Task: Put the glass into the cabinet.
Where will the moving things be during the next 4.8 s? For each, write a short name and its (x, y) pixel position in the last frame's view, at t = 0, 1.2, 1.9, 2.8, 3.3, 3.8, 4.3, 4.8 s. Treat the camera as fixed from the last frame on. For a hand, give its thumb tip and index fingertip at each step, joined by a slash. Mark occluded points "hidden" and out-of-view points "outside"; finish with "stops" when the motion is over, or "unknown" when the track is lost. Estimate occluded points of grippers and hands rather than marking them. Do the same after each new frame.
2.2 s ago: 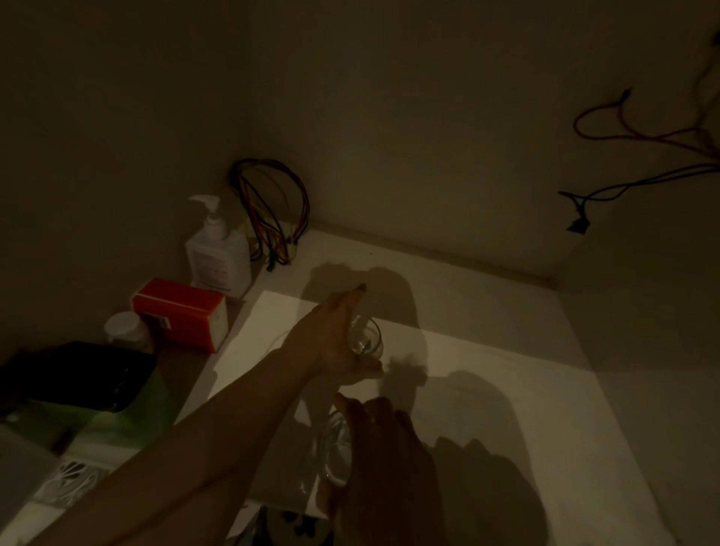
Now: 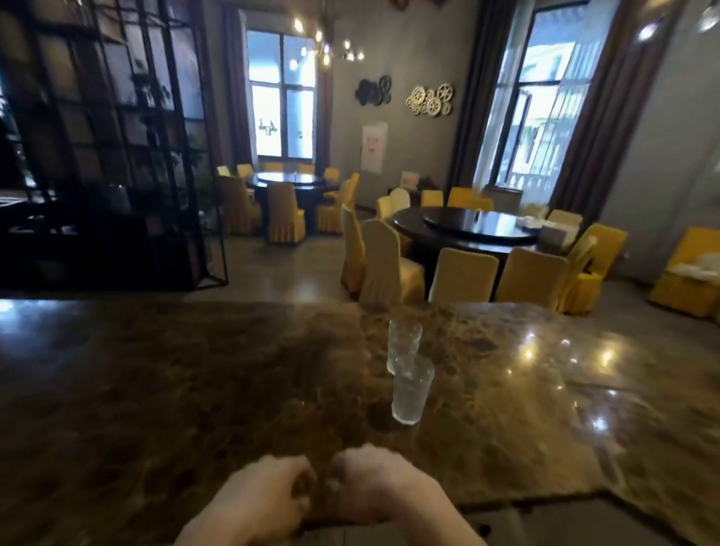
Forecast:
tall clear glass: (403, 344) (408, 343) (207, 529) outside outside outside outside outside
tall clear glass: (412, 390) (401, 381) (321, 496) outside outside outside outside outside

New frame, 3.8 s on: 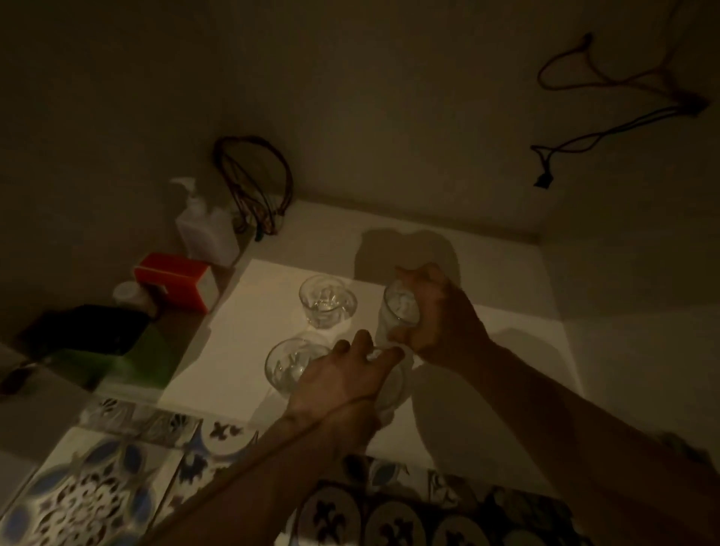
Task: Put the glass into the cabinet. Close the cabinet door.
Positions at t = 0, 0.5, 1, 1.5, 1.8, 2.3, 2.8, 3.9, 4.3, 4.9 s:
tall clear glass: (385, 383) (397, 368) (392, 371) stops
tall clear glass: (401, 308) (391, 295) (379, 291) (385, 300) stops
left hand: (380, 407)/(405, 338) (392, 394)/(423, 330) (382, 389)/(425, 333) (388, 402)/(423, 327) (403, 439)/(397, 335) unknown
right hand: (387, 334)/(398, 269) (380, 321)/(387, 264) (365, 316)/(373, 260) (376, 287)/(394, 258) (413, 309)/(426, 295) unknown

